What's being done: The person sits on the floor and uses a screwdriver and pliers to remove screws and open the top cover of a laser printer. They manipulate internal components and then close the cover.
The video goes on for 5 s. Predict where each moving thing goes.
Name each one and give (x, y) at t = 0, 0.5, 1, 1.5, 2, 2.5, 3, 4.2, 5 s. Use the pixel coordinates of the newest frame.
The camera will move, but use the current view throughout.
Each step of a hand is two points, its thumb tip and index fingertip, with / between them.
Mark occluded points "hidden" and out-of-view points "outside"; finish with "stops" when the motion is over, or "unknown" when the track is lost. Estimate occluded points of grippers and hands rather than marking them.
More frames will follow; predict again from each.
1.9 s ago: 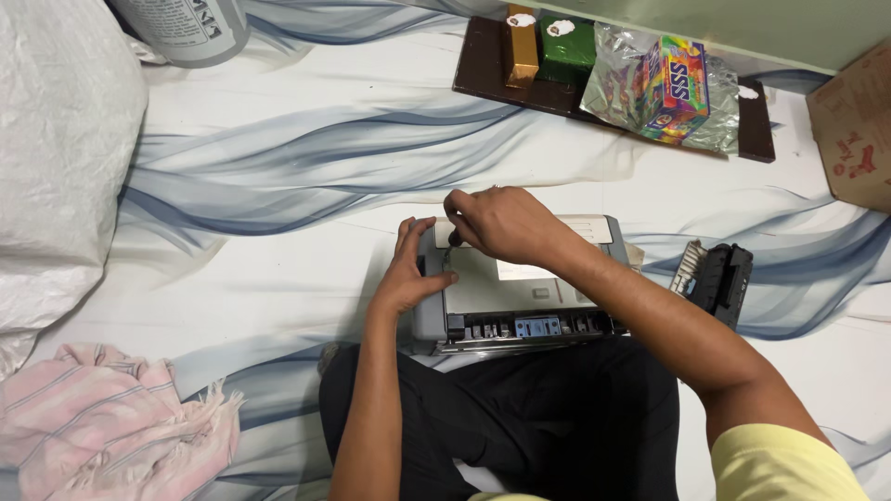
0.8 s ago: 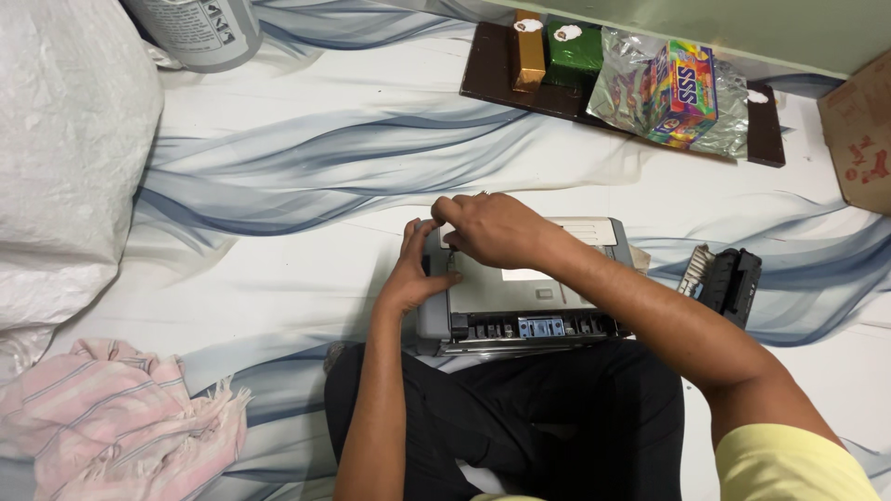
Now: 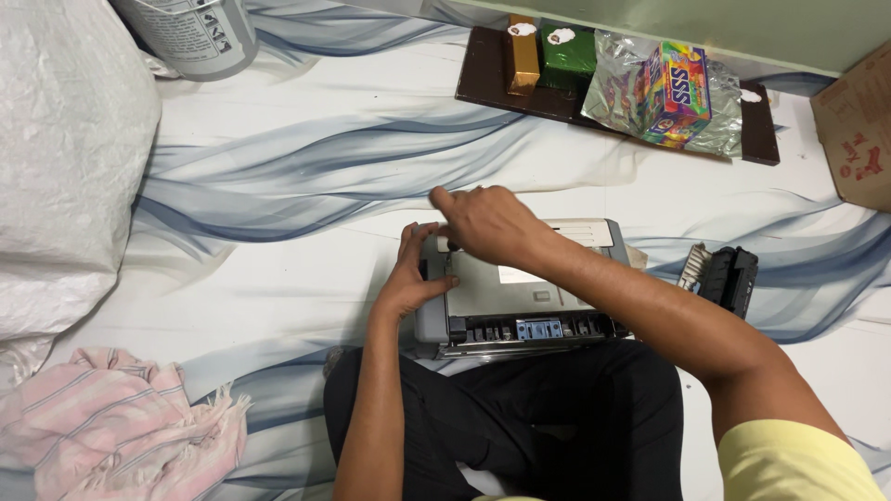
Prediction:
black-handled screwdriver: (452, 245) (450, 251) (419, 255) (389, 258) (359, 261) (359, 261) (359, 219) (482, 205) (445, 214)
left hand: (457, 284)/(436, 225) (458, 282)/(436, 223) (458, 282)/(437, 222) (456, 282)/(435, 224) (447, 287)/(443, 223) (389, 263)/(383, 237) (363, 229)/(360, 220) (429, 251)/(425, 219) (433, 253)/(429, 220)
right hand: (439, 233)/(451, 206) (435, 233)/(469, 226) (433, 233)/(458, 214) (441, 236)/(440, 206) (447, 259)/(445, 248) (412, 271)/(416, 263) (411, 289)/(414, 285) (494, 209)/(507, 175) (463, 225)/(464, 193)

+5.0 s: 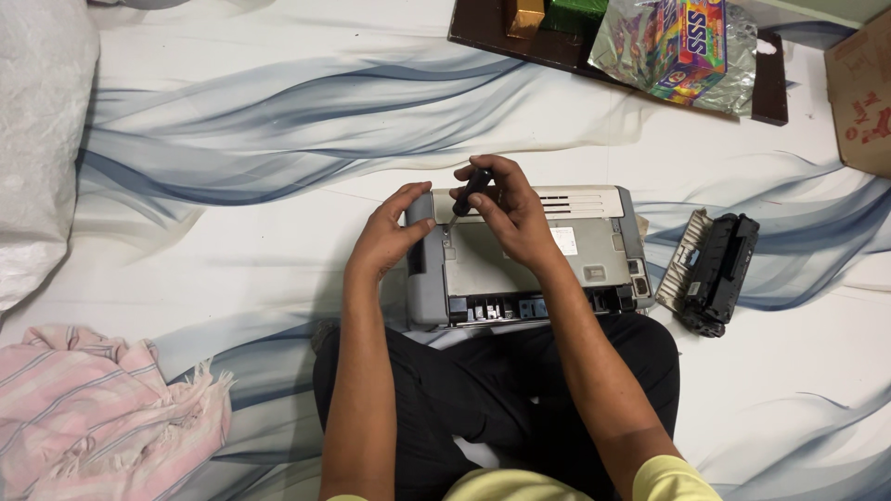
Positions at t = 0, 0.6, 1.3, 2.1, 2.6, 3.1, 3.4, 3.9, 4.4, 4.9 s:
black-handled screwdriver: (466, 199) (458, 211) (464, 210) (605, 280) (658, 342) (642, 334) (715, 368) (710, 378) (698, 365) (697, 362)
small metal screw: (447, 237) hidden hidden (447, 227) (444, 225) (551, 266) (623, 303) (677, 326) (685, 335) (693, 346)
left hand: (434, 225)/(429, 186) (434, 225)/(430, 185) (432, 226)/(431, 190) (444, 229)/(443, 221) (442, 219)/(438, 220) (526, 254)/(532, 252) (599, 293)/(603, 294) (683, 322)/(672, 311) (648, 307)/(644, 301) (661, 312)/(659, 307)
right hand: (472, 198)/(474, 161) (455, 189)/(447, 165) (455, 191)/(450, 161) (624, 240)/(630, 233) (656, 292)/(662, 286) (558, 283)/(566, 264) (626, 311)/(637, 301) (676, 358)/(680, 356) (656, 342)/(657, 340) (675, 365)/(681, 349)

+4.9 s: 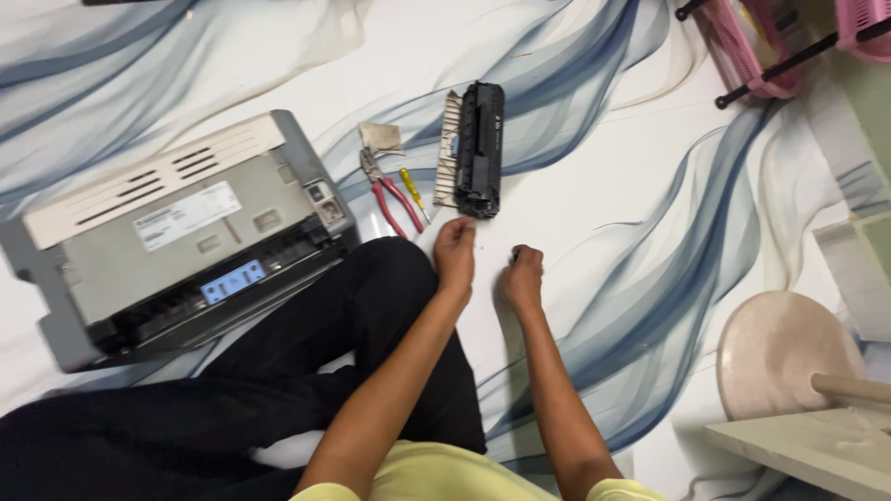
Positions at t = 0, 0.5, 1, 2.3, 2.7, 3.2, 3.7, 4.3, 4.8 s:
grey laser printer: (181, 237) (181, 237) (210, 223) (219, 226) (238, 234) (247, 221) (197, 219) (216, 250) (212, 240)
black-handled screwdriver: (518, 257) (527, 285) stops
left hand: (472, 222)/(472, 217) (369, 225)/(375, 211) (290, 239)/(247, 179) (326, 217)/(286, 174) (235, 218)/(167, 173) (100, 216)/(136, 217) (84, 229)/(61, 194) (80, 217)/(78, 194) (287, 208)/(245, 137)
right hand: (514, 265)/(517, 248) (519, 260)/(534, 242) (333, 141)/(348, 119) (339, 157)/(336, 133) (340, 156)/(342, 132) (357, 135)/(354, 150) (352, 164)/(355, 113) (369, 180)/(372, 127) (364, 170)/(374, 120)

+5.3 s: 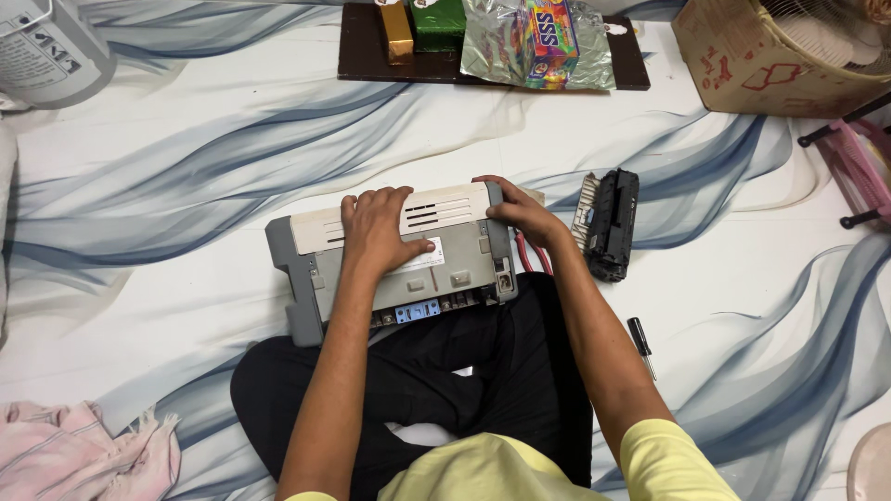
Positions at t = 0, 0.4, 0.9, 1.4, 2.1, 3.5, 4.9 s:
grey laser printer: (393, 259) (392, 260) (392, 262) (393, 263) (369, 261) (378, 269) (377, 267)
yellow tester screwdriver: (544, 241) (544, 241) (544, 241) (544, 241) (544, 241) (497, 198) (484, 189)
left hand: (433, 253)/(408, 192) (432, 255)/(408, 193) (467, 268)/(449, 218) (411, 215)/(400, 195) (392, 212)/(383, 191) (422, 231)/(397, 203) (443, 228)/(428, 194)
right hand: (490, 214)/(478, 182) (484, 220)/(475, 184) (483, 219)/(476, 185) (481, 218)/(474, 185) (568, 290)/(571, 283) (503, 195)/(511, 172) (482, 183)/(496, 160)

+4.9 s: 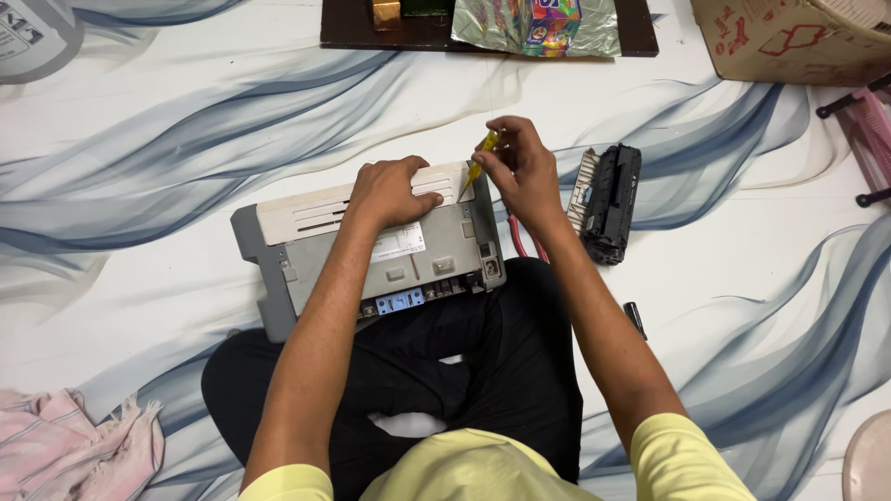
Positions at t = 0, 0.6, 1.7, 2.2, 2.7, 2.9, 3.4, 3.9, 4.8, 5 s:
yellow tester screwdriver: (479, 161) (456, 148) (452, 148) (465, 159) (469, 146) (456, 147) (466, 148) (456, 144) (480, 169) (479, 183)
right hand: (477, 155)/(492, 129) (449, 140)/(451, 115) (443, 139)/(442, 119) (454, 165)/(460, 137) (459, 139)/(464, 115) (445, 143)/(448, 118) (455, 137)/(458, 121) (443, 143)/(448, 112) (470, 175)/(479, 145) (471, 188)/(481, 161)

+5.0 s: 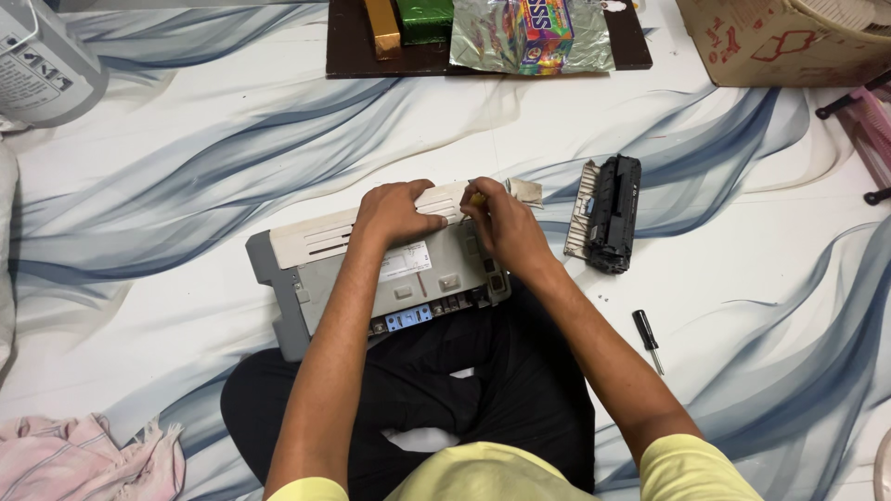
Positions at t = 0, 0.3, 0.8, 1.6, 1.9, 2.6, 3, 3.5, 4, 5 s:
yellow tester screwdriver: (475, 203) (480, 221) (479, 245) (498, 238) (495, 231) (481, 251) (489, 240) (491, 241) (483, 247) (474, 248)
left hand: (443, 226)/(428, 187) (443, 227)/(428, 188) (441, 228)/(427, 190) (442, 229)/(427, 193) (443, 230)/(428, 192) (442, 244)/(427, 192) (444, 243)/(426, 193) stops
right hand: (467, 209)/(476, 183) (473, 227)/(484, 210) (477, 247)/(489, 247) (497, 239)/(512, 231) (494, 233)/(506, 222) (481, 253)/(490, 254) (486, 241)/(497, 227) (488, 250)/(490, 236) (480, 250)/(491, 247) (489, 269)/(483, 262)

